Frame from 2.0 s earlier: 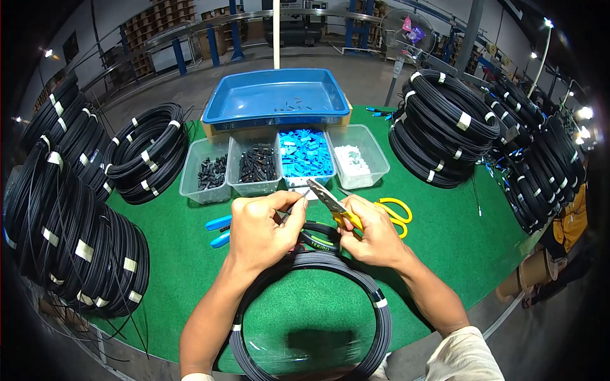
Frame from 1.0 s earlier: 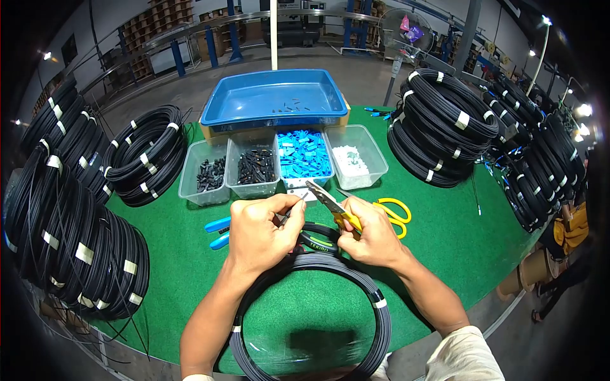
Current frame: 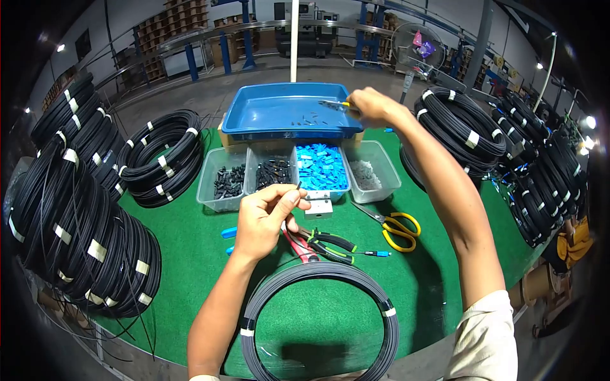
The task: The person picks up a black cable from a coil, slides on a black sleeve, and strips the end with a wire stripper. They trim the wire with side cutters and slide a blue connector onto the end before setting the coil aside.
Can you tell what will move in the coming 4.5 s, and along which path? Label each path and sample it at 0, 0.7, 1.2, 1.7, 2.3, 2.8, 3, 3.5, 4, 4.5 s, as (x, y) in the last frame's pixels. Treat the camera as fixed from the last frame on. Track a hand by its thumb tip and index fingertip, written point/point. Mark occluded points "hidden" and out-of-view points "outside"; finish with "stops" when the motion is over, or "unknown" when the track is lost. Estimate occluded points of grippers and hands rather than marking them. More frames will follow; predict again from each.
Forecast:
yellow-handled wire stripper: (347, 106) (356, 113) (368, 215) (370, 226) (381, 230) stops
coiled black cable: (319, 271) (316, 270) (317, 273) (327, 275) (331, 272) stops
left hand: (296, 194)/(304, 193) (295, 190)/(301, 191) (294, 192)/(299, 188) (311, 206)/(312, 201) (318, 215)/(324, 217) (325, 225)/(330, 237) (325, 224)/(331, 234) (324, 215)/(322, 214) (324, 218)/(322, 215) (327, 221)/(327, 221)
right hand: (362, 118)/(355, 114) (371, 123)/(365, 121) (361, 221)/(369, 206) (356, 232)/(357, 213) (358, 184)/(347, 182) (361, 214)/(352, 199) (346, 234)/(335, 208) (347, 193)/(346, 183) (358, 187)/(355, 184) (359, 195)/(357, 188)

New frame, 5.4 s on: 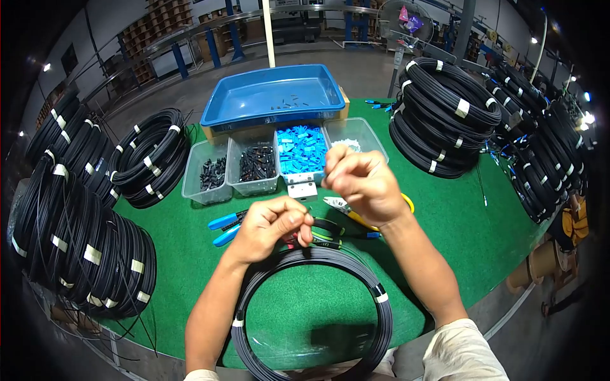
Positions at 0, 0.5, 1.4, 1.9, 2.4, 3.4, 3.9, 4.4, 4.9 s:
coiled black cable: (312, 256) (311, 256) (310, 256) (298, 256) (288, 250) stops
left hand: (297, 209)/(306, 217) (265, 178)/(269, 176) (288, 192)/(290, 187) (270, 194)/(270, 178) (246, 160)/(257, 155) (252, 168)/(259, 165) (251, 165)/(256, 163) (249, 166)/(258, 163) (247, 152)/(254, 148)
right hand: (330, 190)/(330, 183) (291, 212)/(288, 203) (322, 194)/(324, 185) (326, 193)/(326, 187) (320, 193)/(318, 188) (314, 200)/(313, 196) stops

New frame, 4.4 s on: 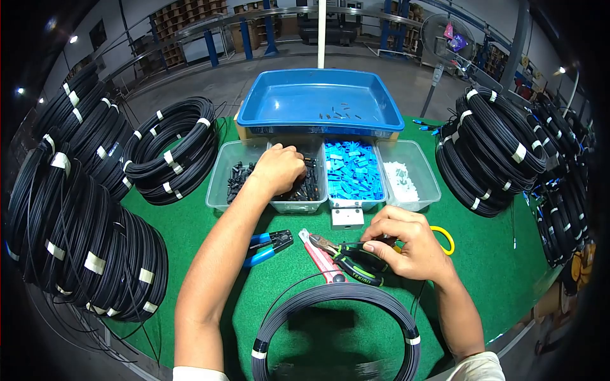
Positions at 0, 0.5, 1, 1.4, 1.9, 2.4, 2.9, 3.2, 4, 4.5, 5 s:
coiled black cable: (335, 291) (337, 292) (353, 304) (356, 306) (357, 303) (359, 303) (359, 305) (359, 304) (362, 304) (365, 306) (369, 308)
small black connector piece: hidden hidden (307, 185) (340, 215) (344, 237) (350, 244) (355, 226) (353, 228) (338, 224) (341, 229) (342, 232)
left hand: (287, 177)/(298, 176) (288, 163)/(297, 159) (318, 196)/(314, 182) (340, 225)/(330, 211) (363, 244)/(348, 231) (362, 251)/(361, 238) (354, 240)/(360, 213) (354, 244)/(357, 215) (344, 235)/(340, 218) (343, 239)/(336, 221) (340, 240)/(335, 224)
right hand: (369, 246)/(368, 241) (372, 245)/(372, 240) (384, 239)/(376, 227) (381, 235)/(374, 222) (379, 240)/(378, 233) (380, 238)/(379, 233) (394, 237)/(394, 222) (396, 233)/(396, 226) (398, 238)/(398, 231) (403, 243)/(405, 235) (395, 255)/(397, 247)

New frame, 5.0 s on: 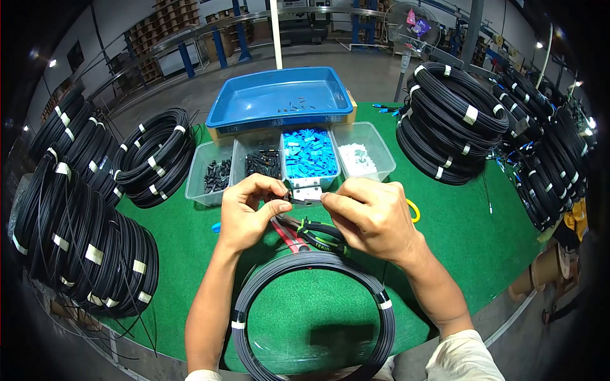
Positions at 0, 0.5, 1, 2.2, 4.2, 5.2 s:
small black connector piece: (289, 199) (290, 200) (289, 199) (292, 201) (307, 210) (307, 217)
left hand: (289, 207)/(282, 193) (292, 208)/(285, 195) (295, 208)/(288, 197) (298, 210)/(290, 199) (303, 214)/(298, 203) (313, 221)/(307, 207)

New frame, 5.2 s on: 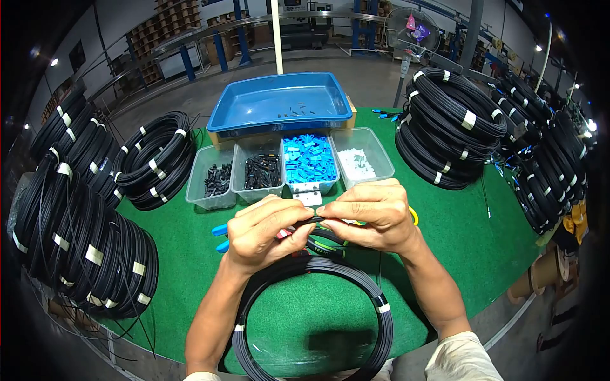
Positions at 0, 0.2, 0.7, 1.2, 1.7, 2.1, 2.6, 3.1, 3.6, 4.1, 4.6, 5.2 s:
small black connector piece: (307, 221) (306, 220) (284, 207) (294, 211) (292, 214) (311, 209) (312, 213) (309, 219) (310, 222) (307, 211) (316, 223) (308, 222)
left hand: (312, 225)/(306, 211) (312, 222)/(306, 211) (294, 211)/(289, 200) (302, 215)/(299, 204) (309, 218)/(305, 209) (308, 216)/(307, 198) (299, 224)/(305, 212) (301, 226)/(302, 219) (301, 218)/(302, 219) (298, 216)/(298, 213) (310, 234)/(311, 228) (302, 227)/(302, 224)
right hand: (329, 221)/(324, 208) (325, 220)/(322, 207) (374, 195)/(354, 160) (332, 207)/(327, 199) (325, 219)/(323, 209) (332, 207)/(332, 200) (328, 213)/(329, 209) (322, 215)/(331, 217) (325, 223)/(325, 217) (324, 221)/(327, 214) (333, 217)/(330, 211) (318, 225)/(323, 225)

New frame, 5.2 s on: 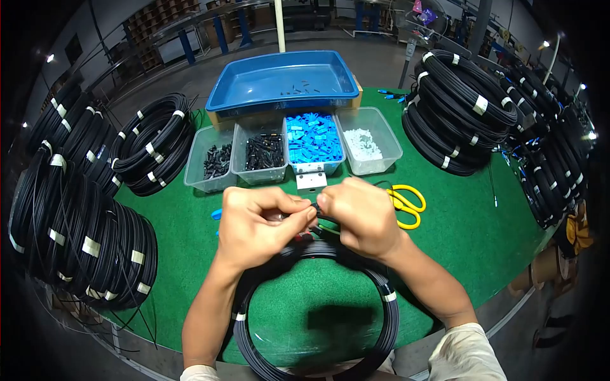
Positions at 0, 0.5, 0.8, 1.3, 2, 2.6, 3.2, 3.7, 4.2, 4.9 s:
small black connector piece: (314, 206) (312, 204) (325, 219) (329, 225) (324, 219) (327, 222) (329, 225) (325, 223) (314, 204) (326, 227)
left hand: (307, 211)/(307, 208) (304, 204)/(304, 203) (315, 230)/(313, 225) (312, 231)/(316, 229) (316, 229)/(315, 225) (314, 237)/(318, 230) (314, 239)/(317, 231) (315, 234)/(314, 230) (308, 207)/(309, 199) (311, 236)/(317, 230)
right hand: (325, 209)/(330, 209) (327, 211)/(328, 207) (332, 215)/(336, 216) (332, 222)/(334, 224) (329, 216)/(333, 216) (333, 221)/(337, 222) (335, 226)/(339, 225) (332, 220)/(333, 219) (340, 210)/(336, 198) (334, 228)/(330, 226)

